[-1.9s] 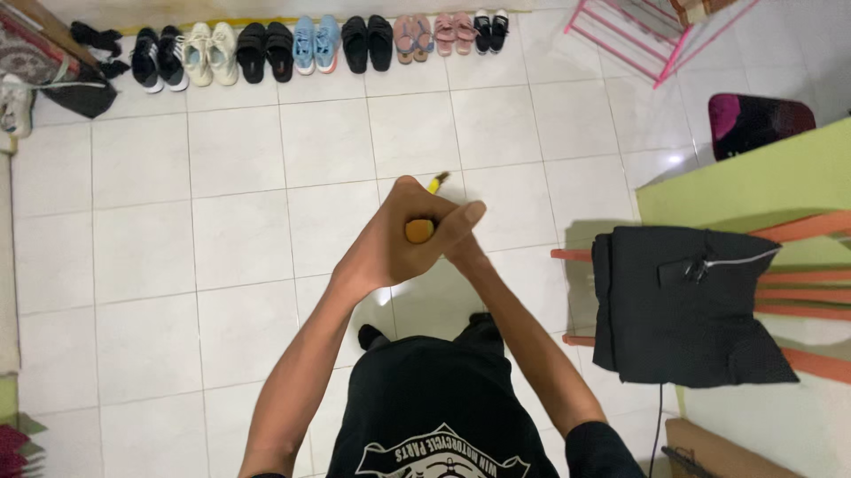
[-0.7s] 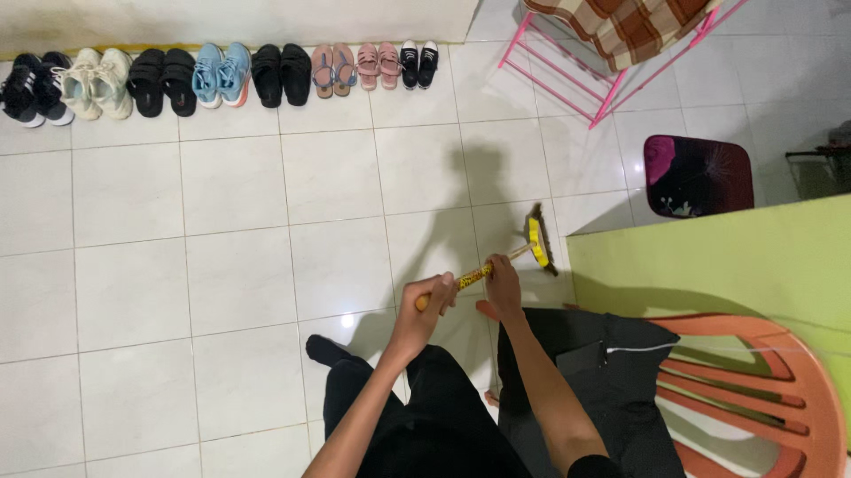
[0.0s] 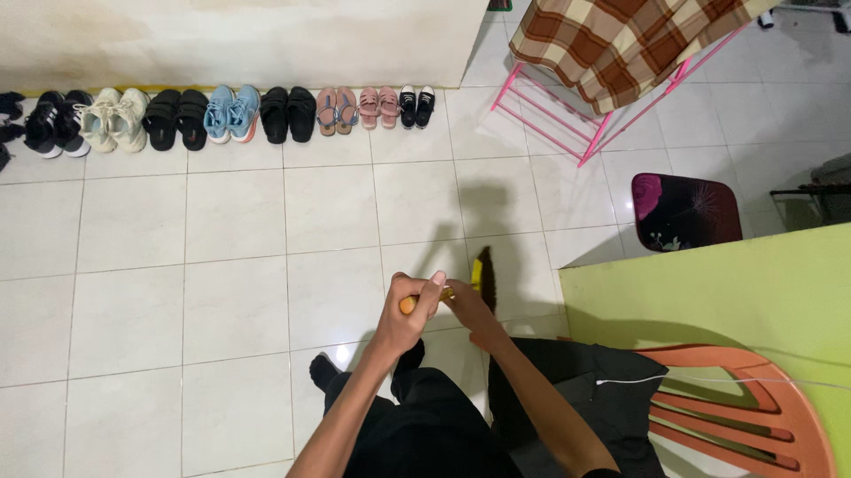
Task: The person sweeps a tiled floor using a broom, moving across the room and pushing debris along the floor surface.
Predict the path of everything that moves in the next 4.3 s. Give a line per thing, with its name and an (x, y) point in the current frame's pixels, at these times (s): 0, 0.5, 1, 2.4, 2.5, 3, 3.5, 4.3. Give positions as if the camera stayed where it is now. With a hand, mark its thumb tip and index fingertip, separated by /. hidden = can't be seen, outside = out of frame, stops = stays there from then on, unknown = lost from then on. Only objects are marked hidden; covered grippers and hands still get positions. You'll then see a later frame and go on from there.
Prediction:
yellow broom with patterned handle: (449, 292) (389, 297) (350, 259) (351, 242) (350, 242) (282, 250) (187, 226) (159, 213)
left hand: (441, 276)/(421, 319) (412, 275)/(398, 320) (362, 228)/(350, 282) (287, 175)/(282, 234) (269, 175)/(268, 232) (215, 193)/(201, 237) (126, 188)/(80, 228) outside/(0, 202)
right hand: (442, 297)/(442, 288) (379, 296)/(380, 296) (354, 270)/(358, 267) (368, 262)/(373, 256) (369, 257)/(372, 248) (315, 265)/(315, 258) (215, 250)/(217, 240) (227, 231)/(235, 224)

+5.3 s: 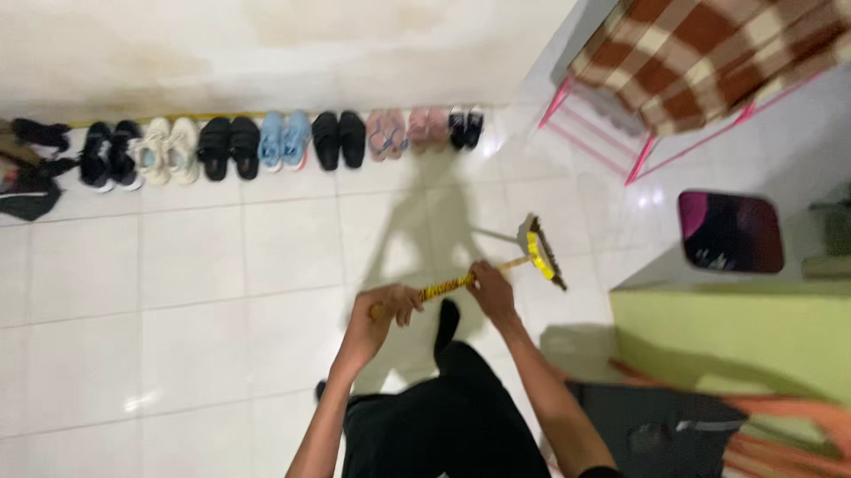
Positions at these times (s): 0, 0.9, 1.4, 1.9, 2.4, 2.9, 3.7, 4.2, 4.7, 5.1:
yellow broom with patterned handle: (463, 281) (557, 204) (559, 203) (541, 225) (523, 218) (528, 166) (502, 203) (481, 206) (540, 198) (572, 199)
left hand: (402, 288)/(413, 310) (547, 232)/(550, 242) (566, 225)/(563, 243) (564, 232)/(560, 261) (514, 239)/(509, 268) (517, 178)/(517, 201) (507, 182)/(508, 223) (490, 138)/(489, 197) (551, 160)/(543, 211) (603, 175)/(587, 223)
right hand: (470, 282)/(474, 274) (563, 200)/(554, 207) (545, 206)/(546, 198) (516, 236)/(518, 231) (512, 227)/(513, 224) (519, 175)/(518, 172) (486, 217)/(480, 211) (463, 232)/(461, 226) (526, 215)/(526, 201) (537, 217)/(537, 217)

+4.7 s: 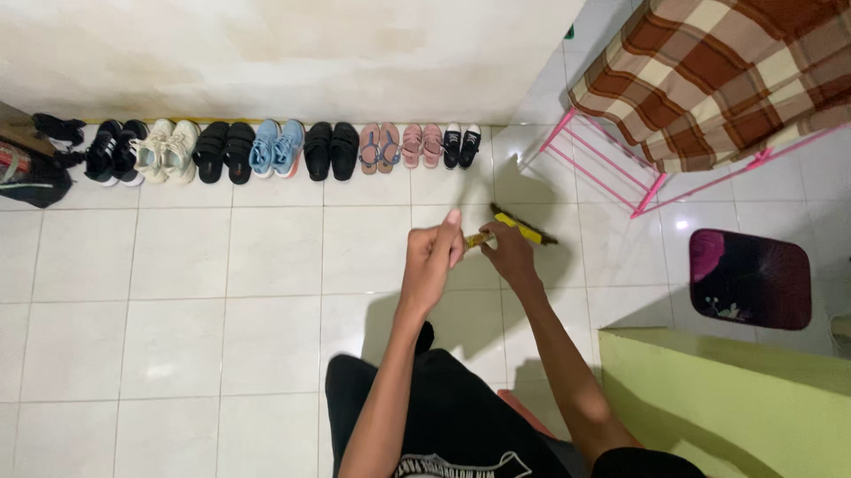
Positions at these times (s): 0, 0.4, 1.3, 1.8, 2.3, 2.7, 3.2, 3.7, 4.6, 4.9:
yellow broom with patterned handle: (477, 239) (512, 243) (521, 390) (619, 372) (648, 354) (626, 356) (593, 361) (472, 353) (373, 373) (386, 372)
left hand: (452, 214)/(447, 264) (510, 232)/(497, 279) (509, 459)/outside (617, 405)/(594, 426) (683, 384)/(644, 411) (734, 414)/(673, 445) (633, 380)/(609, 411) (459, 370)/(446, 403) (321, 400)/(301, 431) (349, 394)/(329, 421)
right hand: (482, 249)/(483, 235) (493, 252)/(494, 251) (496, 353)/(500, 348) (599, 347)/(609, 349) (590, 341)/(590, 333) (552, 346)/(558, 347) (554, 339)/(549, 332) (464, 339)/(466, 336) (392, 348)/(397, 347) (402, 347)/(397, 339)

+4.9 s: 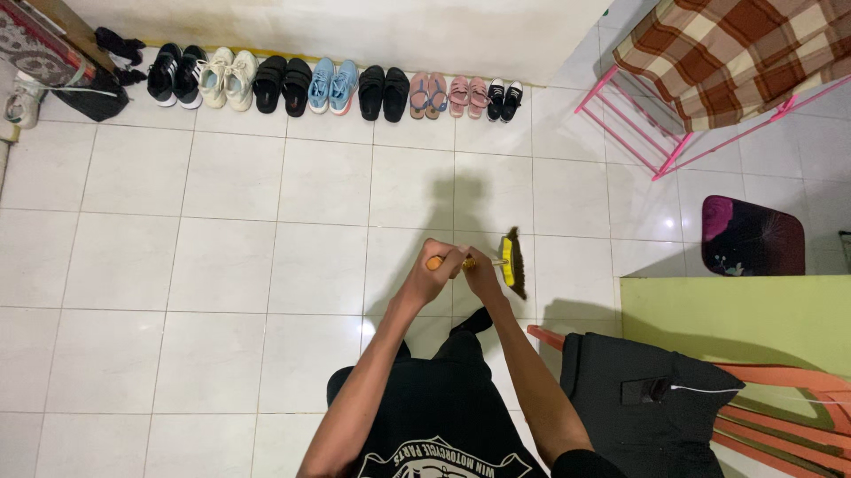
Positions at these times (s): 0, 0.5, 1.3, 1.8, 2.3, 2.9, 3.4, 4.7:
yellow broom with patterned handle: (468, 263) (452, 233) (443, 241) (418, 246) (433, 247) (436, 237) (451, 221) (449, 176)
left hand: (465, 248)/(443, 274) (473, 216)/(455, 237) (458, 223)/(448, 248) (448, 213)/(427, 241) (441, 204)/(412, 234) (470, 225)/(450, 249) (463, 203)/(435, 233) (493, 140)/(453, 179)
right hand: (464, 260)/(460, 253) (437, 237)/(433, 233) (435, 250)/(434, 248) (408, 245)/(407, 236) (431, 251)/(428, 247) (432, 222)/(414, 220) (454, 226)/(452, 222) (424, 206)/(422, 188)

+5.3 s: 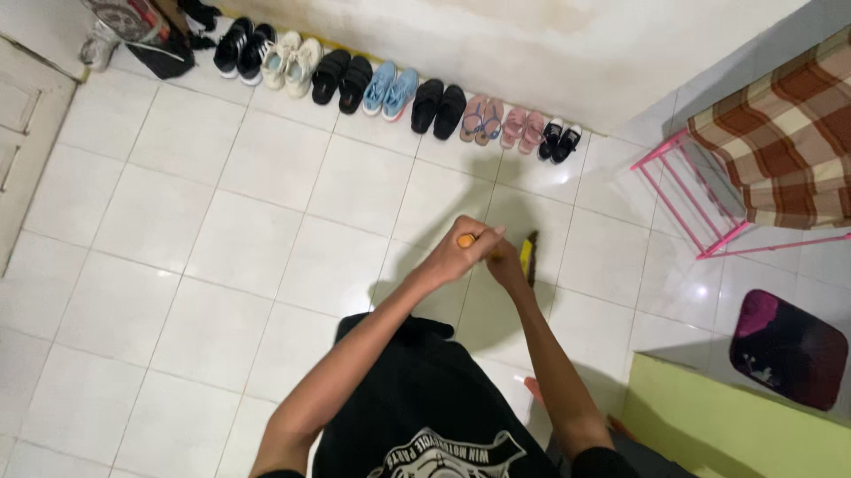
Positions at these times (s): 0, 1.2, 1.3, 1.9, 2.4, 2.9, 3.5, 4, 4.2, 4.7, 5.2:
yellow broom with patterned handle: (487, 247) (380, 166) (365, 164) (344, 123) (345, 132) (324, 112) (342, 135) (343, 124) (315, 121) (289, 101) (325, 127)
left hand: (502, 228)/(477, 251) (403, 148)/(357, 183) (386, 132)/(357, 169) (316, 63)/(304, 105) (329, 78)/(297, 111) (290, 32)/(251, 70) (325, 75)/(296, 106) (318, 59)/(285, 96) (287, 49)/(264, 94) (242, 9)/(220, 64) (308, 53)/(268, 80)
right hand: (486, 247)/(484, 236) (390, 160)/(365, 164) (389, 143)/(356, 148) (369, 155)/(371, 145) (362, 157)/(365, 158) (325, 154)/(330, 151) (356, 161)/(363, 161) (345, 155)/(355, 152) (338, 143)/(339, 146) (308, 138)/(311, 140) (337, 162)/(346, 154)

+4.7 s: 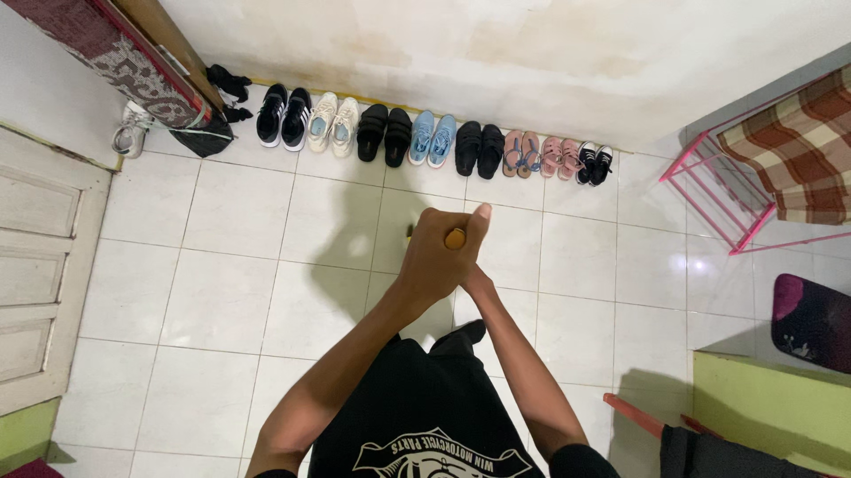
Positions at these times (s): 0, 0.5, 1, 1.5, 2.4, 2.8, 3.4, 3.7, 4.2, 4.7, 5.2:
yellow broom with patterned handle: (452, 239) (478, 251) (468, 251) (428, 235) (334, 257) (250, 256) (257, 264) (302, 268) (258, 268) (242, 279) (286, 271)
left hand: (488, 210)/(456, 257) (529, 226)/(482, 252) (553, 248)/(505, 268) (475, 214)/(426, 256) (298, 241)/(288, 282) (205, 232)/(188, 276) (208, 247)/(202, 291) (257, 253)/(237, 292) (219, 254)/(192, 294) (180, 281)/(145, 315) (252, 270)/(211, 294)
right hand: (433, 249)/(429, 246) (455, 262)/(458, 250) (445, 258)/(445, 248) (420, 253)/(417, 245) (345, 256)/(344, 251) (279, 261)/(286, 257) (313, 271)/(317, 264) (339, 268)/(340, 268) (270, 271)/(278, 262) (282, 284)/(288, 289) (298, 279)/(308, 269)

